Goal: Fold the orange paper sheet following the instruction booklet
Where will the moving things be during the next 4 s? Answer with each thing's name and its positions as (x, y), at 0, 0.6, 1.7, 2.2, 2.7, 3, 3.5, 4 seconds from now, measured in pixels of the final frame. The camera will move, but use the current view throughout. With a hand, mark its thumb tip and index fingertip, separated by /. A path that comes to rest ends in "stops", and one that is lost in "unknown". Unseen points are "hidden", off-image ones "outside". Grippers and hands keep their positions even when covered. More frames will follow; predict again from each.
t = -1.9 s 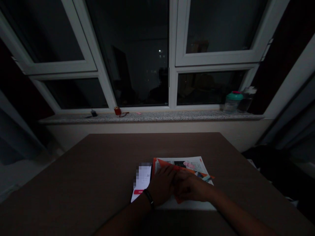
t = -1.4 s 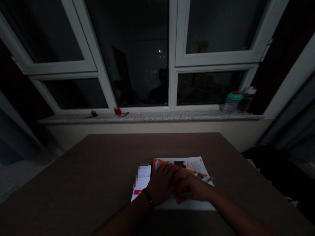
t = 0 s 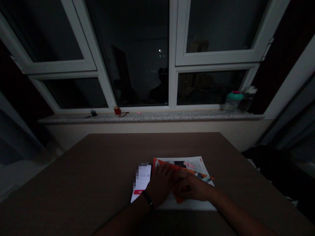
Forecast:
left hand: (171, 180)/(175, 171) (169, 178)/(173, 169) (166, 173)/(170, 175) (164, 172)/(168, 173) (167, 175)/(171, 175) (170, 181)/(175, 178) (171, 181)/(177, 176) (168, 182)/(174, 175)
right hand: (179, 199)/(177, 197) (183, 193)/(176, 184) (183, 197)/(176, 188) (181, 198)/(175, 190) (182, 198)/(174, 189) (182, 198)/(173, 188) (182, 198)/(173, 188) (181, 195)/(173, 186)

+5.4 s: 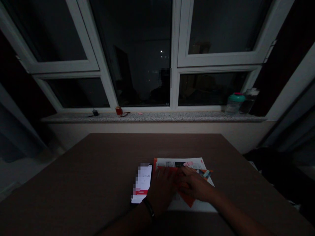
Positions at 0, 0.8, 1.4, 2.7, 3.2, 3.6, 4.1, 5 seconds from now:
orange paper sheet: (185, 182) (185, 182) (184, 183) (185, 183) (185, 182) (184, 183) (182, 182) (177, 180)
left hand: (175, 185)/(175, 172) (177, 188)/(178, 173) (178, 189)/(177, 174) (179, 192)/(178, 174) (178, 192)/(177, 174) (179, 192)/(179, 174) (177, 186)/(174, 173) (170, 181)/(173, 170)
right hand: (180, 190)/(174, 184) (182, 184)/(173, 175) (186, 174)/(183, 175) (186, 167)/(185, 171) (186, 170)/(185, 174) (191, 169)/(189, 173) (187, 171)/(187, 174) (186, 169)/(187, 170)

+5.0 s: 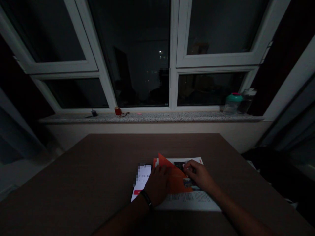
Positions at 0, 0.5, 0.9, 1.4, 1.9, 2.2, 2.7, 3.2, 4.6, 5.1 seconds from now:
orange paper sheet: (176, 180) (174, 177) (174, 176) (172, 173) (173, 173) (173, 173) (170, 171) (171, 171) (171, 174) (172, 174)
small pink tool: (185, 166) (183, 166) (184, 166) (178, 169) hidden hidden hidden hidden hidden (178, 172)
left hand: (169, 181)/(172, 170) (164, 180)/(172, 170) (170, 179)/(174, 172) (175, 184)/(174, 167) (180, 189)/(174, 168) (174, 180)/(173, 168) (173, 179)/(172, 166) (176, 184)/(171, 167) (171, 182)/(172, 173) (171, 184)/(173, 173)
right hand: (185, 169)/(186, 170) (183, 168)/(185, 172) (184, 168)/(185, 171) (180, 171)/(177, 172) (179, 181)/(177, 184) (182, 192)/(179, 195) (182, 182)/(177, 185) (188, 195)/(179, 197) (183, 189)/(180, 190) (180, 174)/(178, 176)

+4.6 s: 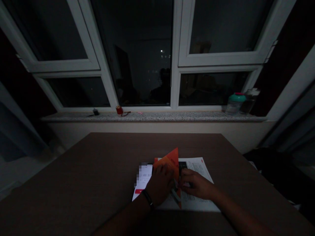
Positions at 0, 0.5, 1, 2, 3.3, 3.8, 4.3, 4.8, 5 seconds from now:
orange paper sheet: (172, 173) (173, 174) (172, 175) (170, 183) (165, 192) (165, 193) (165, 192) (172, 186) (173, 185)
small pink tool: hidden (179, 172) (180, 171) (181, 170) (186, 167) (184, 173) (190, 163) (188, 164) (183, 170)
left hand: (173, 181)/(174, 172) (172, 183)/(175, 173) (174, 185)/(177, 176) (175, 188)/(181, 176) (178, 189)/(179, 185) (177, 188)/(178, 188) (177, 188)/(179, 185) (174, 184)/(177, 173) (173, 182)/(175, 172)
right hand: (184, 188)/(181, 190) (181, 174)/(180, 176) (183, 179)/(180, 180) (183, 171)/(182, 173) (189, 169)/(187, 171) (188, 176)/(186, 179) (192, 168)/(190, 170) (190, 167)/(189, 169) (185, 173)/(184, 173)

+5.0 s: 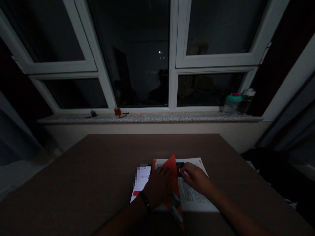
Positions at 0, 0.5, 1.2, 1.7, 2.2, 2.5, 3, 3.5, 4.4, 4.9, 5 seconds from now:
orange paper sheet: (172, 186) (172, 184) (176, 182) (178, 182) (178, 182) (176, 182) (170, 176) (170, 179) (175, 181) stops
small pink tool: (182, 171) (182, 172) (183, 172) (181, 169) (180, 171) (182, 170) (186, 170) (188, 165) stops
left hand: (171, 183)/(174, 173) (167, 178)/(171, 170) (169, 178)/(173, 166) (180, 186)/(182, 175) (182, 195)/(187, 180) (177, 187)/(180, 176) (167, 179)/(166, 168) (168, 183)/(173, 176) (173, 194)/(177, 179) (178, 206)/(179, 178) (178, 205)/(179, 178)
right hand: (184, 174)/(182, 174) (180, 180)/(177, 182) (185, 175)/(182, 176) (182, 169)/(178, 169) (182, 174)/(178, 169) (183, 172)/(179, 169) (187, 173)/(183, 169) (190, 167)/(187, 165) stops

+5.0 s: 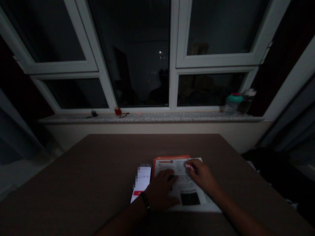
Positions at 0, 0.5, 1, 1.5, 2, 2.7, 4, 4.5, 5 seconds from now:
small pink tool: (188, 167) (182, 167) (181, 167) (183, 170) (183, 175) hidden (189, 172) stops
left hand: (179, 205)/(179, 178) (179, 201)/(183, 181) (172, 187)/(179, 169) (173, 185)/(179, 176) (173, 185)/(172, 172) (172, 183)/(170, 169) (172, 187)/(172, 173) stops
right hand: (190, 167)/(187, 166) (183, 168)/(182, 168) (182, 168)/(181, 169) (185, 171)/(182, 170) (183, 177)/(179, 176) (182, 180)/(179, 179) (190, 172)/(190, 174) (186, 172)/(186, 172) (186, 174)/(184, 172)

